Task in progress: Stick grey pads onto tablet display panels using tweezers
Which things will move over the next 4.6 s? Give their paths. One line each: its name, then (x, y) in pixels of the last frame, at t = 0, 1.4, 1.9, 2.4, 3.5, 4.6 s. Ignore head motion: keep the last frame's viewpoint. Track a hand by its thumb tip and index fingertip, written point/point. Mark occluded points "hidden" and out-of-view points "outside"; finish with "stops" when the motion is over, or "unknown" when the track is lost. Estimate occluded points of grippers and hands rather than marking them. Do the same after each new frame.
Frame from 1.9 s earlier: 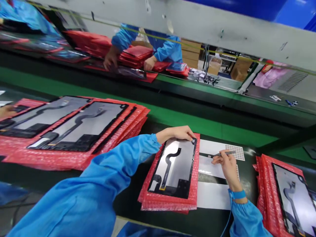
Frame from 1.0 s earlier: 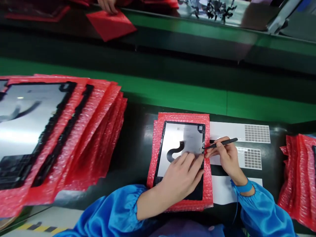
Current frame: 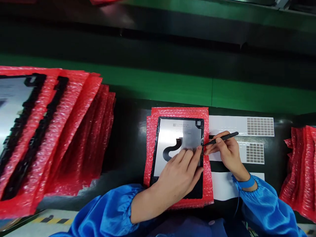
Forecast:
black tweezers: (221, 139) (282, 186) (279, 185) (286, 186) (176, 130) (186, 127)
left hand: (201, 167)/(202, 147) (244, 216)/(248, 186) (244, 218)/(247, 186) (245, 219)/(249, 186) (191, 187)/(183, 148) (187, 190)/(183, 151)
right hand: (216, 137)/(214, 139) (274, 181)/(270, 180) (271, 182)/(267, 180) (279, 182)/(275, 182) (165, 127)/(173, 129) (176, 124)/(183, 126)

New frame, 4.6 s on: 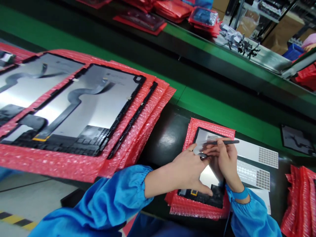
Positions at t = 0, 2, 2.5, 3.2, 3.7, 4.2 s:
black tweezers: (223, 142) hidden hidden (247, 163) (254, 168) (265, 172)
tablet display panel with flex cable: (207, 166) (216, 157) (189, 132) (95, 95) stops
tablet display panel with flex cable: (298, 140) (298, 140) (298, 140) (298, 140) (243, 120) (247, 112)
red bubble wrap sleeve: (205, 169) (216, 162) (194, 150) (101, 107) stops
left hand: (212, 196)/(208, 161) (213, 146)/(210, 143) (170, 122)/(170, 99) (110, 66)/(102, 66) (246, 124)/(240, 121) (254, 102)/(247, 100)

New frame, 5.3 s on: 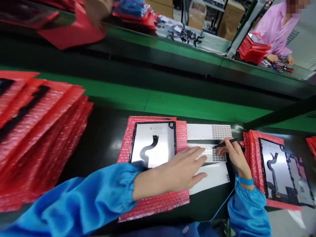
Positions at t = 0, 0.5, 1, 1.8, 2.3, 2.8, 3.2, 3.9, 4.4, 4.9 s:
black tweezers: (225, 144) (226, 143) (226, 143) (225, 143) (211, 136) (188, 132) (188, 132) (194, 130) (236, 157) (242, 180)
left hand: (205, 172)/(205, 156) (211, 179)/(209, 155) (211, 179)/(210, 155) (210, 178)/(210, 155) (200, 193)/(192, 180) (178, 167)/(175, 149) (178, 167)/(176, 148) (179, 165)/(175, 145) (189, 166)/(184, 148) (215, 217)/(216, 185)
right hand: (226, 139)/(223, 142) (223, 141)/(223, 142) (223, 141)/(223, 143) (224, 140)/(224, 143) (209, 133)/(208, 138) (184, 129)/(187, 134) (184, 129)/(187, 134) (192, 127)/(193, 132) (234, 155)/(230, 155) (236, 177)/(234, 176)

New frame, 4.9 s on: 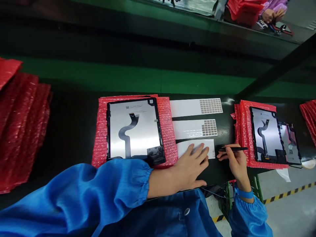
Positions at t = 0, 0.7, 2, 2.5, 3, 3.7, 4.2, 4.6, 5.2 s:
black tweezers: (233, 149) (228, 150) (127, 105) (121, 106) (121, 106) (124, 104) (177, 109) (191, 118) (187, 119)
tablet display panel with flex cable: (135, 132) (135, 132) (135, 132) (135, 132) (135, 132) (135, 132) (140, 132) (135, 137) (147, 135)
red bubble wrap sleeve: (139, 136) (139, 136) (139, 136) (139, 136) (139, 136) (139, 136) (144, 134) (138, 148) (149, 145)
left hand: (208, 184)/(208, 158) (201, 186)/(203, 161) (150, 154)/(144, 131) (149, 155)/(141, 135) (149, 159)/(144, 138) (146, 160)/(145, 135) (108, 126)/(111, 134) (100, 114)/(102, 120) (128, 125)/(120, 131)
right hand: (227, 147)/(226, 147) (220, 150)/(219, 150) (109, 102)/(128, 110) (105, 103)/(125, 111) (105, 102)/(125, 111) (107, 100)/(125, 110) (169, 102)/(175, 111) (186, 113)/(188, 116) (181, 115)/(183, 116)

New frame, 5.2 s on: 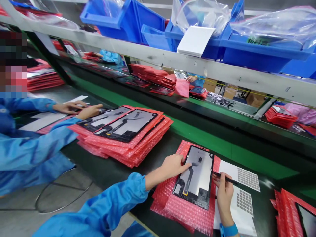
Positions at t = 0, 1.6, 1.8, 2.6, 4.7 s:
black tweezers: (225, 178) hidden (233, 182) (229, 181) outside
tablet display panel with flex cable: (196, 176) (137, 122) (137, 123) hidden (138, 125)
red bubble wrap sleeve: (194, 186) (134, 130) (134, 131) hidden (136, 131)
left hand: (189, 163)/(182, 165) (135, 116)/(132, 117) (137, 116)/(133, 115) (206, 139)/(201, 132) (200, 177)/(209, 183)

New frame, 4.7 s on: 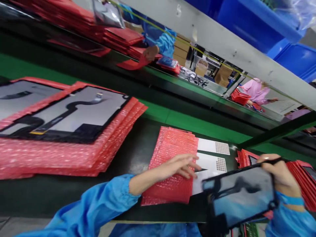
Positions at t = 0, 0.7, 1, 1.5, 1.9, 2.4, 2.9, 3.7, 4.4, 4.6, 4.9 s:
black tweezers: (271, 161) (229, 152) (227, 158) (225, 158) (229, 157) (202, 150) (200, 150) (199, 150) (231, 165) (235, 174) (237, 181)
tablet display panel with flex cable: (241, 196) (171, 161) (174, 157) stops
left hand: (194, 162)/(199, 162) (165, 162)/(159, 156) (184, 166)/(181, 160) (212, 187)/(211, 168) (213, 189)/(213, 168) (186, 169)/(187, 161) (186, 168)/(187, 158) (186, 168)/(188, 156) (196, 171)/(194, 161) (220, 203)/(220, 182) (217, 216)/(216, 188)
right hand: (240, 157)/(245, 160) (230, 146)/(224, 151) (225, 155)/(223, 158) (222, 155)/(221, 158) (228, 153)/(226, 157) (202, 145)/(200, 151) (199, 146)/(197, 152) (199, 146)/(196, 152) (231, 162)/(226, 164) (233, 171)/(231, 172) (232, 177)/(230, 180)

